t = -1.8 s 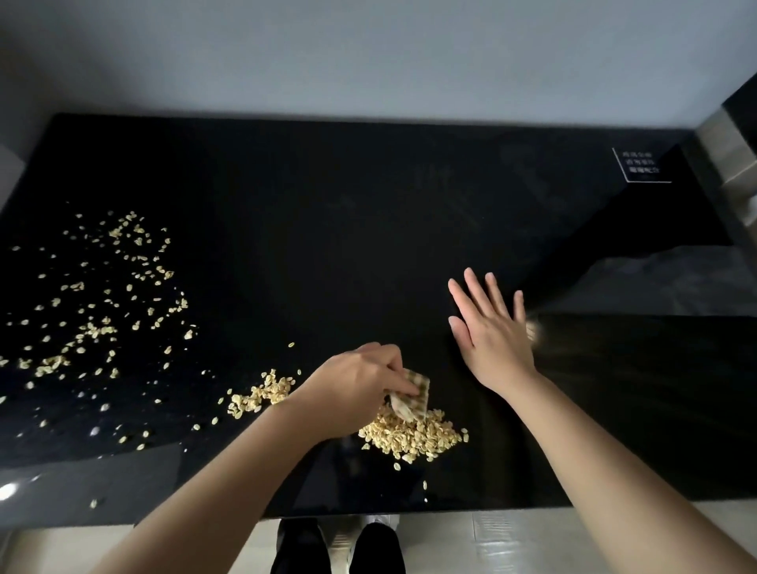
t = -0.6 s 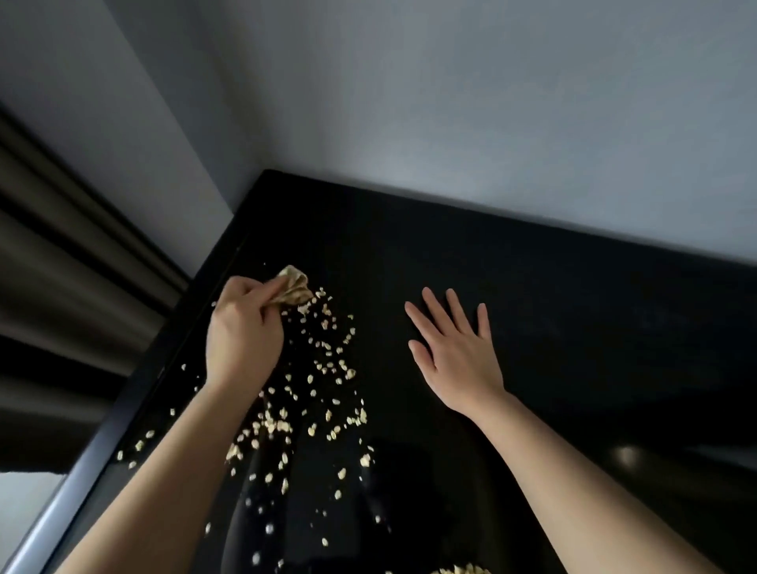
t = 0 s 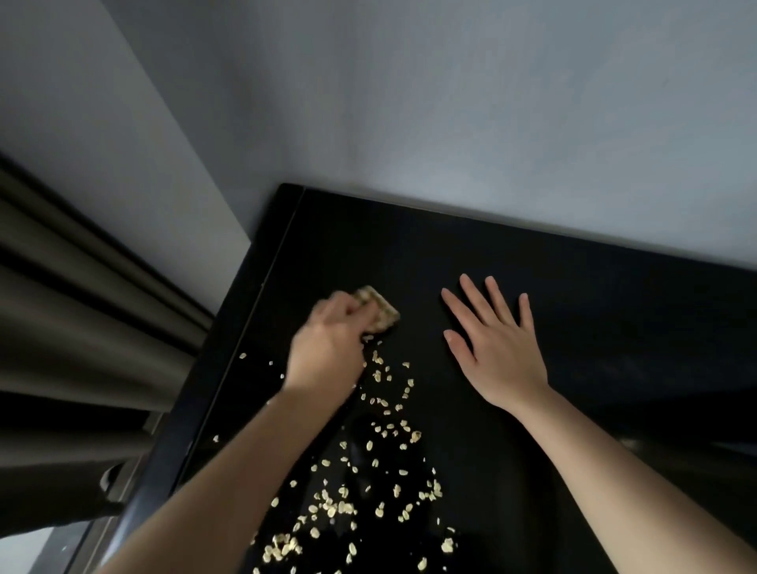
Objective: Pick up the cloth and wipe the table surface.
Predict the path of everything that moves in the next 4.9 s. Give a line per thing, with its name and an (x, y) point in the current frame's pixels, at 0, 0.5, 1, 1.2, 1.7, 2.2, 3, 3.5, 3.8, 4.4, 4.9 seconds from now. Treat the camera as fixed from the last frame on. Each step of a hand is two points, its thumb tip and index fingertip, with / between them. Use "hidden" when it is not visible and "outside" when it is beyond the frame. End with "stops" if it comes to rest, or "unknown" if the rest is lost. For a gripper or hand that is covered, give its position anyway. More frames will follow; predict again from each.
beige checkered cloth: (376, 309) (424, 434) (445, 365) (433, 434) (262, 321) (405, 483) (457, 566) (214, 415) (340, 442) (255, 461) (423, 533)
pile of oat crumbs: (367, 467) (381, 514) (387, 514) (384, 513) (348, 511) (412, 511) outside outside outside outside outside
left hand: (344, 339)/(373, 307) (384, 424)/(426, 407) (415, 371)/(452, 356) (398, 429)/(437, 423) (238, 344)/(262, 310) (363, 491)/(414, 476) (409, 556)/(465, 550) (181, 452)/(200, 400) (305, 482)/(337, 430) (219, 504)/(237, 446) (390, 562)/(419, 510)
right hand: (450, 329)/(448, 290) (464, 368)/(457, 326) (480, 363)/(475, 324) (472, 364)/(474, 320) (405, 350)/(421, 306) (430, 383)/(435, 334) (461, 427)/(464, 372) (461, 438)/(464, 384) (461, 441)/(465, 387) (495, 494)/(489, 428) (497, 498)/(489, 428)

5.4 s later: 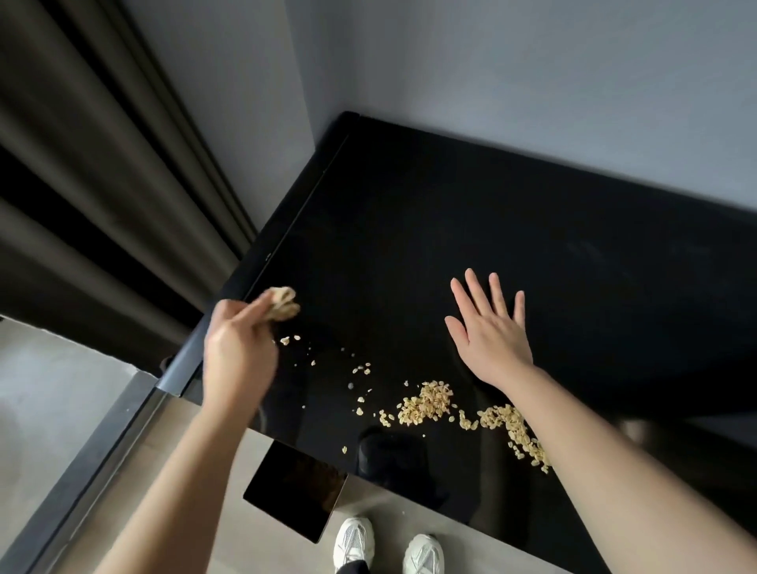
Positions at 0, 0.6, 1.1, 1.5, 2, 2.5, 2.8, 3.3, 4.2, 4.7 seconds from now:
beige checkered cloth: (282, 304) (424, 357) (219, 338) (322, 372) (404, 397) (445, 339) (501, 336) (503, 309) (512, 330) (443, 394)
pile of oat crumbs: (461, 414) (474, 415) (456, 419) (456, 419) (496, 440) (589, 470) (589, 470) (589, 470) (589, 470) (485, 476)
left hand: (254, 326)/(267, 294) (401, 373)/(422, 337) (197, 373)/(208, 334) (306, 410)/(321, 370) (393, 392)/(406, 374) (440, 337)/(436, 334) (490, 356)/(487, 345) (362, 419)/(340, 337) (372, 466)/(379, 351) (359, 470)/(376, 358)
right hand: (450, 315)/(456, 278) (453, 318)/(456, 280) (463, 338)/(454, 307) (461, 340)/(454, 307) (490, 346)/(477, 320) (514, 336)/(477, 356) (510, 341)/(505, 329) (510, 319)/(511, 297) (539, 330)/(509, 314) (461, 397)/(428, 396)

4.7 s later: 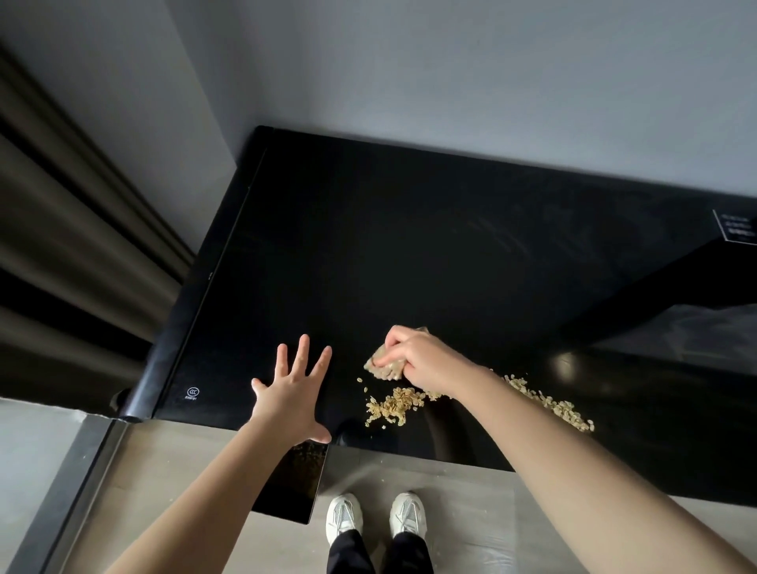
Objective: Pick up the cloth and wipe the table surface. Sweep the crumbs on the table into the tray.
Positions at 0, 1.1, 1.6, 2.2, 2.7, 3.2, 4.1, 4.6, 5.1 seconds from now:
beige checkered cloth: (387, 362) (459, 327) (455, 364) (475, 370) (594, 379) (591, 372) (297, 504) (322, 499) (337, 496)
pile of oat crumbs: (408, 404) (456, 386) (449, 404) (455, 401) (487, 404) stops
left hand: (328, 438)/(327, 345) (359, 437)/(366, 349) (392, 458)/(385, 363) (402, 459)/(387, 360) (403, 454)/(385, 368) (395, 444)/(371, 372) (231, 543)/(239, 546) (276, 505)/(275, 513) (286, 551)/(294, 538)
right hand: (401, 361)/(375, 366) (475, 333)/(454, 321) (475, 361)/(450, 357) (487, 373)/(475, 363) (610, 382)/(598, 370) (612, 377)/(594, 359) (310, 508)/(294, 493) (328, 497)/(323, 493) (341, 498)/(337, 491)

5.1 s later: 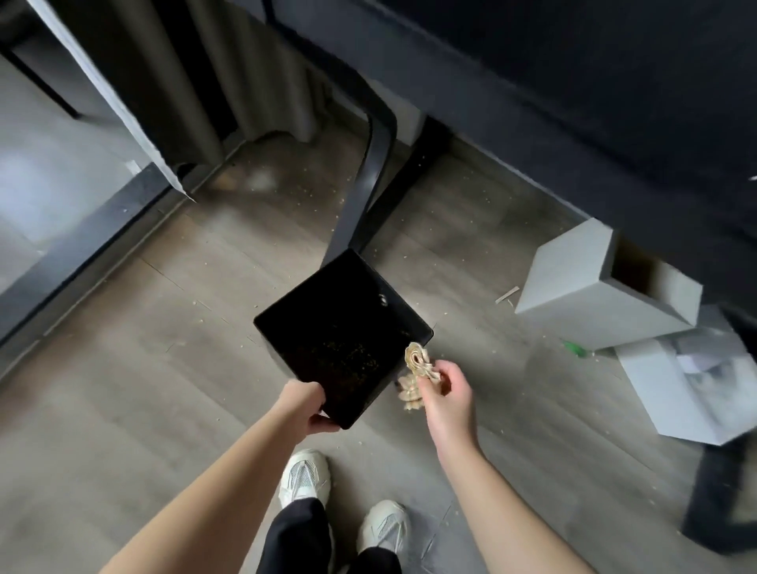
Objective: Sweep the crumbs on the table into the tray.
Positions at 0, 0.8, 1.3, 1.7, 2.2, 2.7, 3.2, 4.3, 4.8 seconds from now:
beige checkered cloth: (418, 375) outside outside outside outside outside outside outside outside
square black bin (tray): (343, 337) (596, 474) outside outside outside outside outside outside outside
left hand: (315, 408)/(329, 400) outside outside outside outside outside outside (729, 446)/outside (658, 408)/(685, 435)
right hand: (421, 381)/(421, 368) outside outside outside outside outside outside outside outside

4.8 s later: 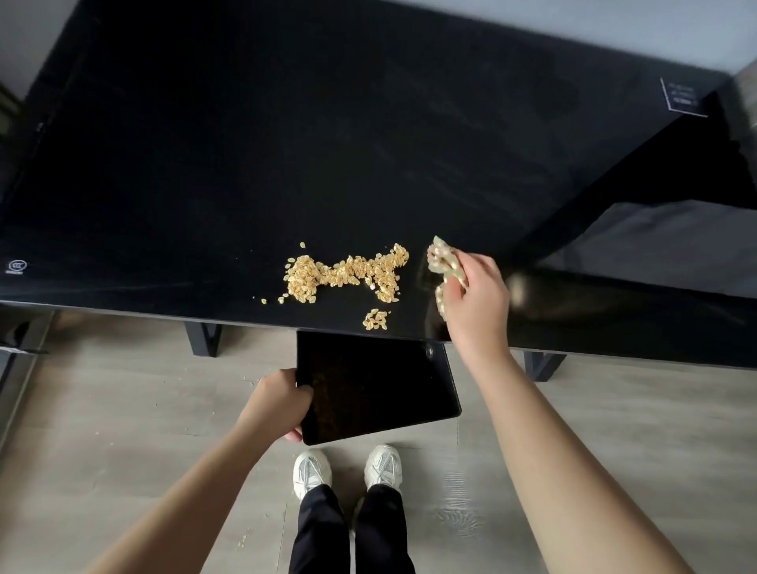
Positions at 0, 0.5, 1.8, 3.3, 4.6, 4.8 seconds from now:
beige checkered cloth: (446, 267) (364, 292) (318, 248) (244, 334) (176, 393) (241, 380)
square black bin (tray): (376, 385) (365, 381) (317, 376) (252, 381) (199, 407) (237, 407)
pile of oat crumbs: (347, 273) (339, 289) (326, 286) hidden hidden hidden
left hand: (296, 389)/(310, 394) (283, 382)/(301, 383) (233, 384)/(249, 382) (185, 387)/(203, 389) (122, 406)/(139, 413) (163, 407)/(171, 417)
right hand: (455, 277)/(456, 253) (395, 295)/(361, 276) (347, 259)/(311, 233) (283, 333)/(236, 321) (215, 390)/(169, 374) (280, 385)/(232, 363)

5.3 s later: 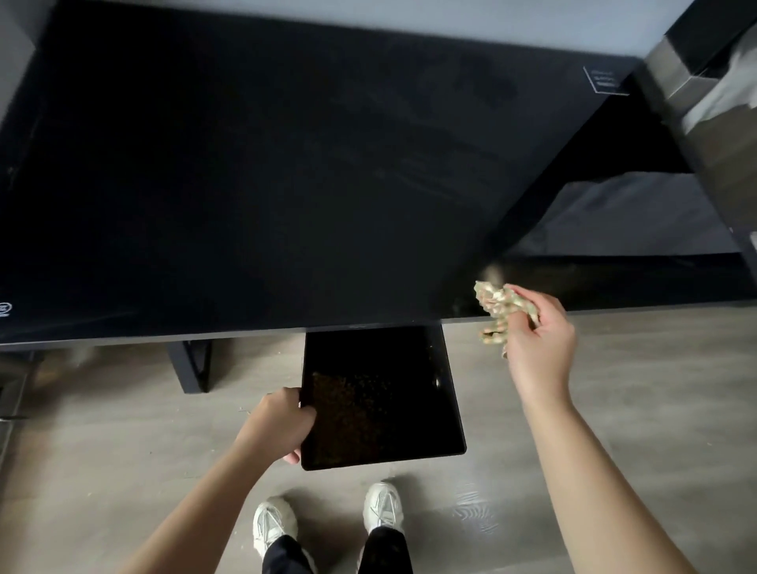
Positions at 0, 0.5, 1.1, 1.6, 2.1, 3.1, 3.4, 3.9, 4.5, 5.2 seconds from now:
beige checkered cloth: (502, 310) (384, 303) (331, 317) (197, 290) (29, 396) (161, 419) (211, 413) (205, 399) (186, 404) (73, 471)
square black bin (tray): (381, 395) (381, 382) (291, 398) (160, 407) (21, 440) (120, 431) (195, 424) (204, 417) (174, 426) (174, 426)
left hand: (299, 411)/(307, 419) (311, 399)/(324, 400) (228, 429)/(242, 430) (113, 447)/(128, 451) (13, 462)/(26, 464) (89, 477)/(107, 474) (162, 469)/(180, 462) (172, 450)/(182, 444) (155, 446)/(147, 427) outside
right hand: (518, 317)/(505, 286) (404, 318)/(389, 295) (346, 337)/(333, 306) (219, 303)/(197, 273) (70, 385)/(27, 376) (176, 412)/(145, 412) (211, 407)/(204, 411) (218, 392)/(228, 405) (196, 403)/(199, 403) (126, 439)/(133, 455)

